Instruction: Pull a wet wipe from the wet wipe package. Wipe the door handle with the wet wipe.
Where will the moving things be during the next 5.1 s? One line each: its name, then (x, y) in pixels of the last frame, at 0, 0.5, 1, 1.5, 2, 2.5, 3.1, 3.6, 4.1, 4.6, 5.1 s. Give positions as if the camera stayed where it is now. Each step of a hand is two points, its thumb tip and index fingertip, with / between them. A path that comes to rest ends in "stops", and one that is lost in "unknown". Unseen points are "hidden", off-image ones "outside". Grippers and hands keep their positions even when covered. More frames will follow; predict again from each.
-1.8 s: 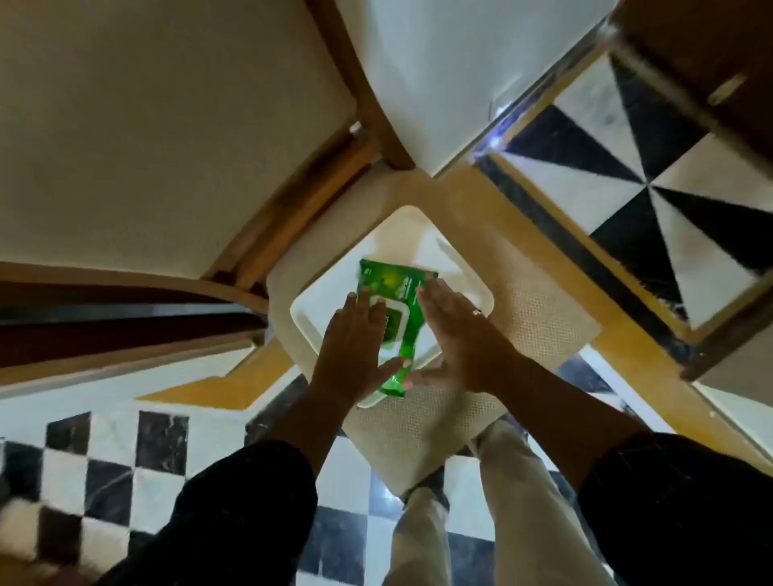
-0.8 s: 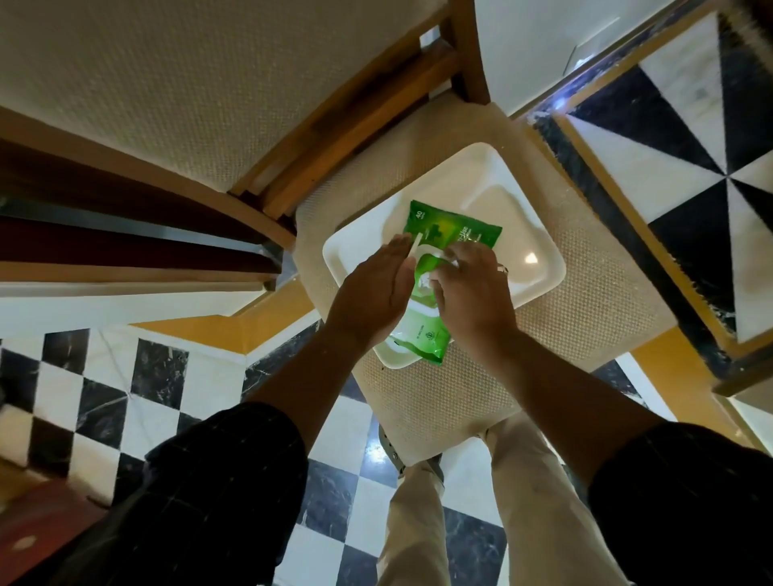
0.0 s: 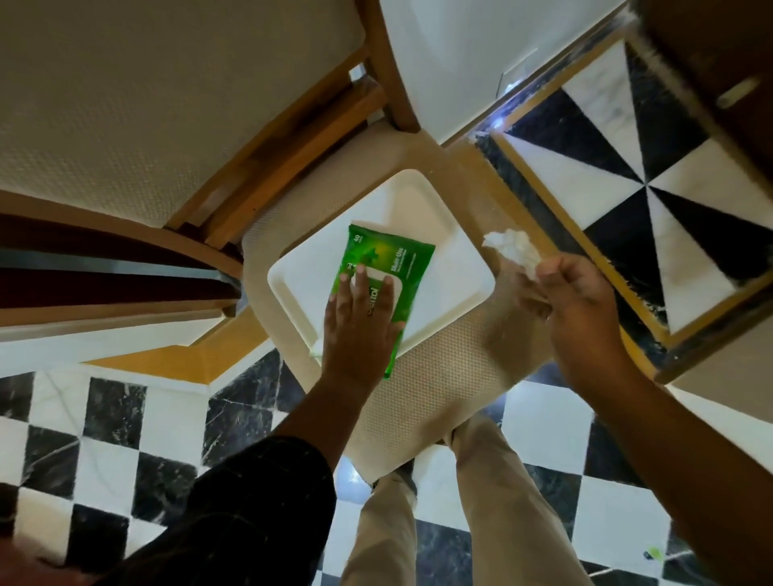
white wet wipe: (515, 249) (587, 318) hidden hidden hidden hidden hidden hidden hidden hidden hidden
green wet wipe package: (377, 294) (377, 326) (377, 326) hidden hidden hidden hidden hidden hidden hidden hidden
left hand: (399, 322)/(383, 278) (527, 319)/(540, 325) unknown
right hand: (536, 264)/(530, 269) (685, 374)/(663, 359) unknown

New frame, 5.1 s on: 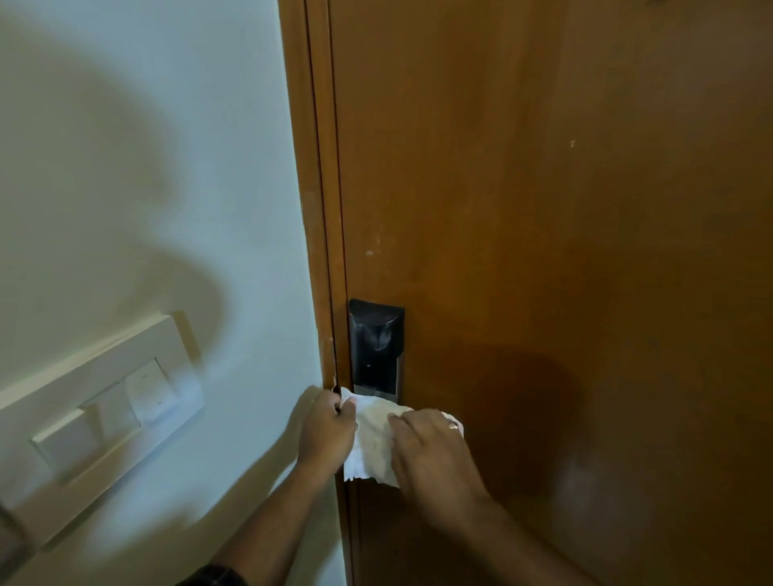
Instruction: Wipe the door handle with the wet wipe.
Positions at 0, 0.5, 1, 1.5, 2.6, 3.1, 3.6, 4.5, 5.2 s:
white wet wipe: (376, 437) (441, 444) (374, 426) (448, 464) (393, 445) (437, 411) (435, 440) (456, 431) (456, 403)
left hand: (348, 394)/(349, 408) (367, 341)/(337, 299) (437, 259)/(389, 195) (449, 273)/(400, 212) (438, 256)/(388, 196) stops
right hand: (396, 468)/(392, 426) (374, 428)/(372, 420) (374, 437)/(375, 426) (370, 438)/(379, 439) (397, 441)/(414, 445) (449, 428)/(432, 406) (372, 411)/(372, 417) (481, 406)/(467, 403) (472, 414)/(459, 391)

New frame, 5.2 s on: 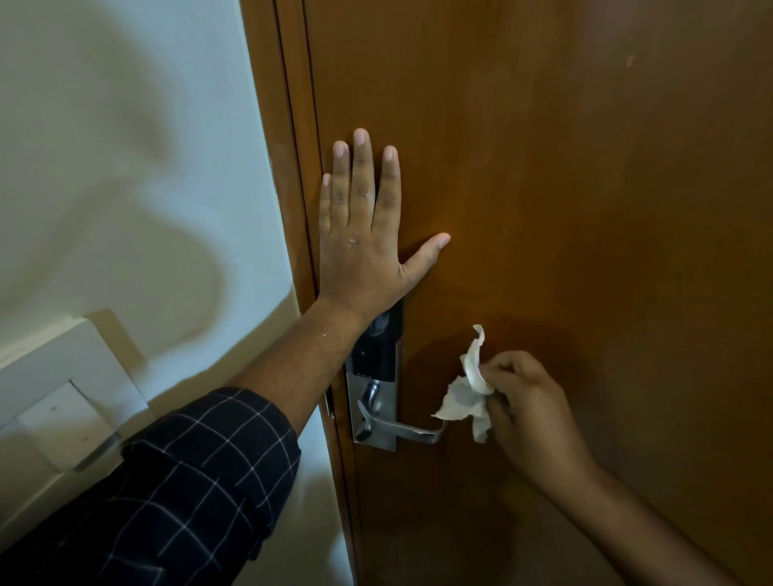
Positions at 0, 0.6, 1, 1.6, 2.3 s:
white wet wipe: (466, 390) (452, 391) (376, 392) (429, 413) outside
left hand: (443, 220)/(382, 145) (441, 222)/(384, 148) (440, 224)/(383, 150) (439, 231)/(385, 153) outside
right hand: (485, 402)/(470, 377) (471, 403)/(461, 394) (370, 407)/(377, 409) (451, 437)/(431, 408) outside

